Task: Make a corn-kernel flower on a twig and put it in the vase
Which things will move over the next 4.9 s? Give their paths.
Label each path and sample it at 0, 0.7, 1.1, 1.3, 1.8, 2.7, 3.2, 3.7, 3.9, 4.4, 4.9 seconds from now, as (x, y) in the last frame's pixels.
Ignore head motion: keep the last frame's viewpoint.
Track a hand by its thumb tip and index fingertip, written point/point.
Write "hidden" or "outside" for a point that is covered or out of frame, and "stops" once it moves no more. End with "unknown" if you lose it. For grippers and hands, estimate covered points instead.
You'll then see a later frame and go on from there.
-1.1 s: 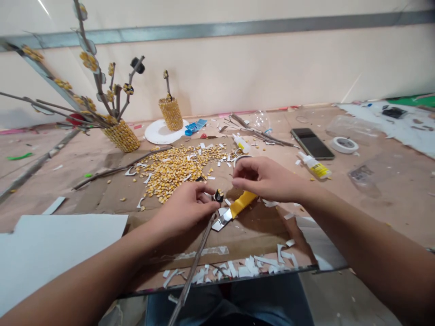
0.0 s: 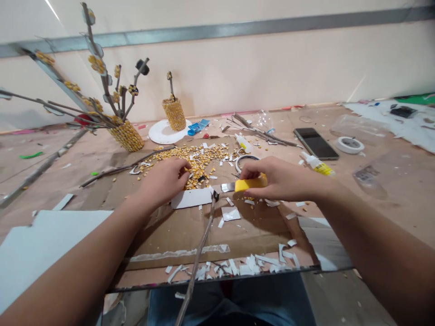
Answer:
yellow utility knife: (246, 185) (244, 185) (243, 184) (243, 178) (239, 194) (239, 183) (261, 152) (244, 189) (253, 168) (248, 167) (246, 174)
yellow corn kernel: hidden hidden hidden hidden hidden hidden (216, 195) (212, 188) (211, 187) hidden hidden
left hand: (187, 173)/(190, 174) (185, 177)/(188, 178) (185, 173)/(188, 178) (195, 171)/(195, 173) (228, 194)/(222, 197) (217, 184)/(212, 187) (217, 196)/(214, 200) (225, 191)/(220, 197) (219, 192)/(209, 194) (222, 197)/(218, 186) (226, 194)/(219, 185)
right hand: (248, 193)/(246, 188) (243, 192)/(243, 188) (243, 192)/(243, 187) (241, 187)/(240, 181) (233, 198)/(222, 193) (223, 190)/(244, 193) (244, 154)/(263, 170) (224, 194)/(224, 193) (227, 179)/(231, 181) (225, 184)/(228, 183) (224, 191)/(228, 185)

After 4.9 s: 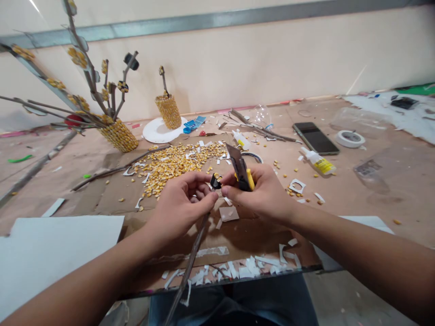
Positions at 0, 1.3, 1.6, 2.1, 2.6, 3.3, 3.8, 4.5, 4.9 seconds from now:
long twig with black flower base: (193, 254) (193, 255) (197, 256) (197, 258) (203, 256) (191, 265) (191, 259) stops
yellow utility knife: (243, 174) (235, 175) (233, 176) (232, 175) (232, 177) (244, 156) (243, 158) (242, 158) (242, 162)
left hand: (223, 195)/(215, 185) (223, 197)/(218, 189) (225, 198)/(219, 192) (230, 203)/(222, 194) (230, 203)/(225, 201) (219, 214)/(215, 224) (176, 166)/(178, 166) (180, 172)/(182, 174) (184, 167)/(185, 172)
right hand: (221, 192)/(224, 186) (215, 198)/(222, 187) (215, 198)/(221, 196) (215, 198)/(226, 196) (216, 200)/(227, 202) (223, 167)/(235, 171) (226, 167)/(234, 172) (226, 168)/(236, 176) (225, 174)/(230, 176)

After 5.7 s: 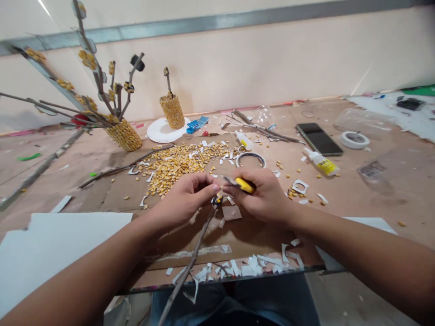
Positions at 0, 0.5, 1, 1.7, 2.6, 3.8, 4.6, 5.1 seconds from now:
long twig with black flower base: (194, 256) (194, 256) (194, 256) (194, 256) (194, 256) (194, 256) (194, 256) (209, 262)
yellow utility knife: (243, 185) (237, 184) (243, 174) (241, 185) (248, 174) (241, 170) (233, 174) (245, 174)
left hand: (225, 187)/(219, 193) (225, 186)/(217, 193) (227, 187)/(218, 194) (220, 182)/(214, 189) (219, 183)/(214, 190) (215, 203)/(218, 209) (205, 188)/(205, 191) (207, 178)/(202, 177)
right hand: (226, 190)/(231, 194) (222, 189)/(226, 194) (227, 181)/(237, 188) (221, 189)/(247, 195) (230, 175)/(236, 175) (232, 187)/(236, 189) (230, 186)/(232, 185) (219, 217)/(228, 217)

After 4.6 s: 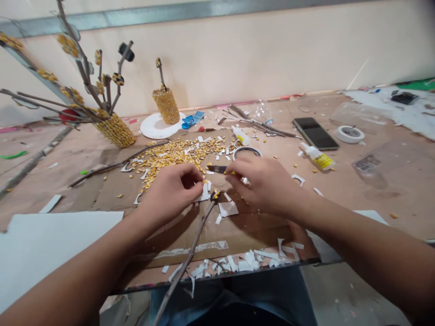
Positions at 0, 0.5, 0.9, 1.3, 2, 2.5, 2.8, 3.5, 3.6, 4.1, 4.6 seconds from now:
long twig with black flower base: (192, 252) (205, 259) (238, 249) (237, 243) (234, 244) (231, 245) (231, 245) (230, 245) (230, 244) (232, 249) (232, 251)
yellow utility knife: (230, 170) (241, 170) stops
left hand: (201, 185)/(202, 187) (203, 174)/(198, 173) (206, 177)/(201, 175) (214, 178)/(209, 177) (213, 177)/(209, 182) (211, 175)/(205, 187) (212, 179)/(208, 188) (213, 174)/(206, 174) (214, 174)/(208, 172) (219, 181)/(216, 179) (220, 185)/(218, 184)
right hand: (227, 182)/(228, 181) (216, 213)/(225, 214) (222, 207)/(224, 188) (209, 212)/(223, 197) (205, 215)/(222, 199) (203, 218)/(219, 200) (204, 220)/(220, 202) (207, 217)/(221, 201) (207, 216)/(221, 202) (218, 184)/(219, 198) (217, 187)/(220, 201)

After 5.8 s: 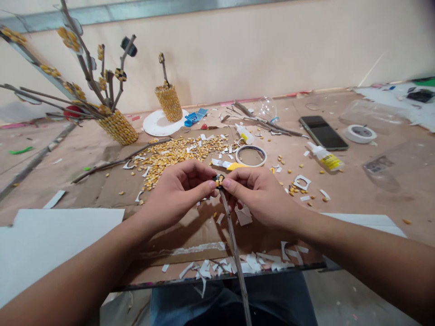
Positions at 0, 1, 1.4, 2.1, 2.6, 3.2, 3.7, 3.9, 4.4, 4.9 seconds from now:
long twig with black flower base: (236, 253) (238, 256) (239, 255) (244, 250) (247, 249) (246, 255) stops
left hand: (223, 184)/(216, 180) (224, 192)/(216, 189) (226, 188)/(220, 181) (215, 181)/(211, 185) (216, 199)/(212, 205) (216, 176)/(208, 187) (213, 177)/(208, 189) (214, 180)/(210, 190) (214, 184)/(212, 190) (218, 188)/(212, 194)
right hand: (214, 184)/(223, 196) (212, 192)/(220, 207) (212, 185)/(219, 196) (214, 198)/(220, 186) (216, 197)/(223, 182) (211, 207)/(216, 195) (211, 205)/(214, 194) (211, 205)/(214, 195) (211, 208)/(215, 196) (212, 210)/(214, 199)

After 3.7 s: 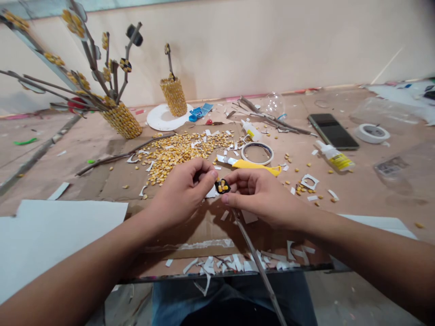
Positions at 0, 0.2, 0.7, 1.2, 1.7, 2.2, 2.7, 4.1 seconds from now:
left hand: (220, 173)/(214, 185) (220, 176)/(215, 186) (220, 179)/(217, 186) (225, 184)/(218, 190) (226, 191)/(214, 194) (222, 191)/(216, 192) (223, 190)/(220, 194) (226, 182)/(215, 192)
right hand: (217, 201)/(219, 190) (217, 201)/(219, 191) (217, 204)/(221, 192) (218, 206)/(220, 195) (217, 210)/(220, 200) (221, 208)/(220, 208) (219, 205)/(230, 187) (213, 210)/(236, 191)

